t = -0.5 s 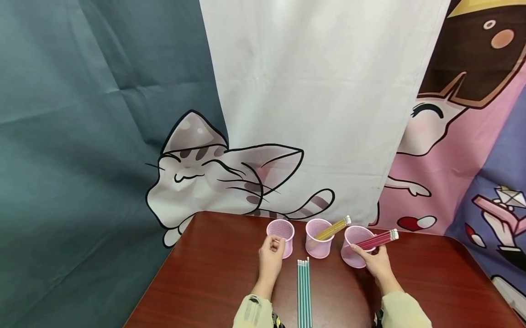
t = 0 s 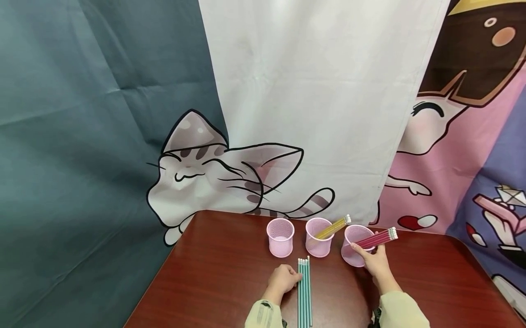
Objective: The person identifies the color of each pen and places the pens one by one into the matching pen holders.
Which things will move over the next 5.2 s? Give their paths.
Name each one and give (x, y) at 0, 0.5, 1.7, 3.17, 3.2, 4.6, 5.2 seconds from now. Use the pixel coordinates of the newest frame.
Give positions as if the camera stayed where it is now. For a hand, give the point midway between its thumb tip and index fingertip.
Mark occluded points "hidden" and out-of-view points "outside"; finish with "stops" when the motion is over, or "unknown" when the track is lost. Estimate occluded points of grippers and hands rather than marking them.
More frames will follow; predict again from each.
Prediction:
teal pencil: (299, 292) (298, 293) (296, 293) (298, 265) (298, 264) (297, 243) (295, 235)
left hand: (299, 280) (296, 283) (295, 287) (299, 256) (299, 256) (295, 235) (292, 229)

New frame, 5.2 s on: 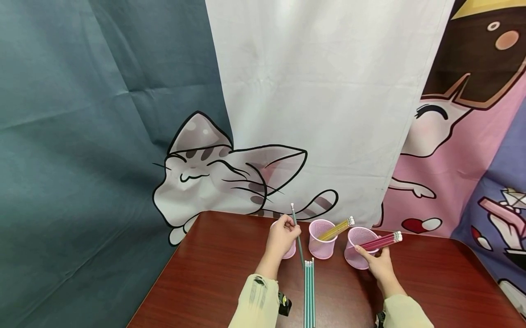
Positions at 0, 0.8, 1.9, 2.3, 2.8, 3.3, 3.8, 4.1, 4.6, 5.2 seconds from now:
teal pencil: (298, 236) (292, 225) (280, 215) (277, 225) (278, 232) (276, 236) (275, 236) stops
left hand: (296, 229) (289, 221) (278, 214) (274, 222) (271, 228) (267, 225) (266, 229) (252, 235) (279, 260) (303, 281)

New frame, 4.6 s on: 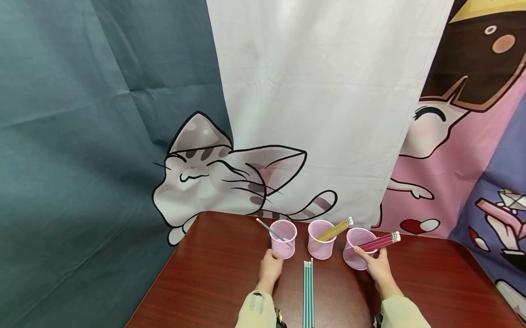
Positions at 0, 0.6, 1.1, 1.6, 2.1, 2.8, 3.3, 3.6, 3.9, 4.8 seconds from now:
teal pencil: (305, 295) (305, 295) (305, 295) (302, 295) (301, 295) (299, 295) (300, 294) (300, 290) (300, 278) (302, 257)
left hand: (278, 260) (302, 281) (302, 283) (302, 284) (302, 285) (300, 284) (300, 282) (300, 277) (303, 266) (302, 243)

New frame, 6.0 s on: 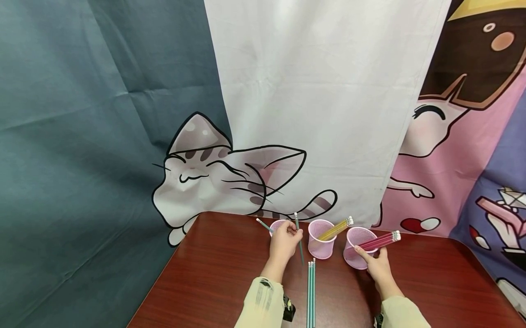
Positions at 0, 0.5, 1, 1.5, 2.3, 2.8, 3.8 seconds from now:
teal pencil: (300, 241) (297, 234) (293, 227) (289, 221) (277, 224) (274, 232) (274, 231)
left hand: (299, 233) (295, 226) (291, 220) (285, 215) (272, 217) (269, 228) (272, 244)

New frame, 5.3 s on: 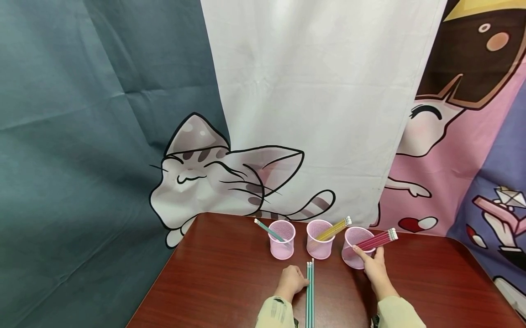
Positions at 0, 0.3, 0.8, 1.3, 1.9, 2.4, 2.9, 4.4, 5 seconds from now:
teal pencil: (307, 295) (307, 296) (304, 295) (303, 295) (302, 290) (300, 279) (299, 269) (297, 245) (293, 235)
left hand: (305, 284) (305, 285) (304, 285) (303, 284) (302, 279) (302, 265) (300, 256) (294, 237) (290, 231)

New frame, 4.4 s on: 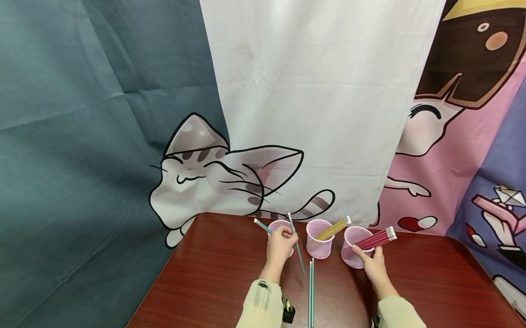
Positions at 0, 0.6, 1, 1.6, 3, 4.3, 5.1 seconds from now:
teal pencil: (297, 244) (293, 235) (290, 230) (276, 221) (269, 235) stops
left hand: (294, 236) (289, 231) (285, 226) (271, 218) (265, 236) (308, 286) (306, 285)

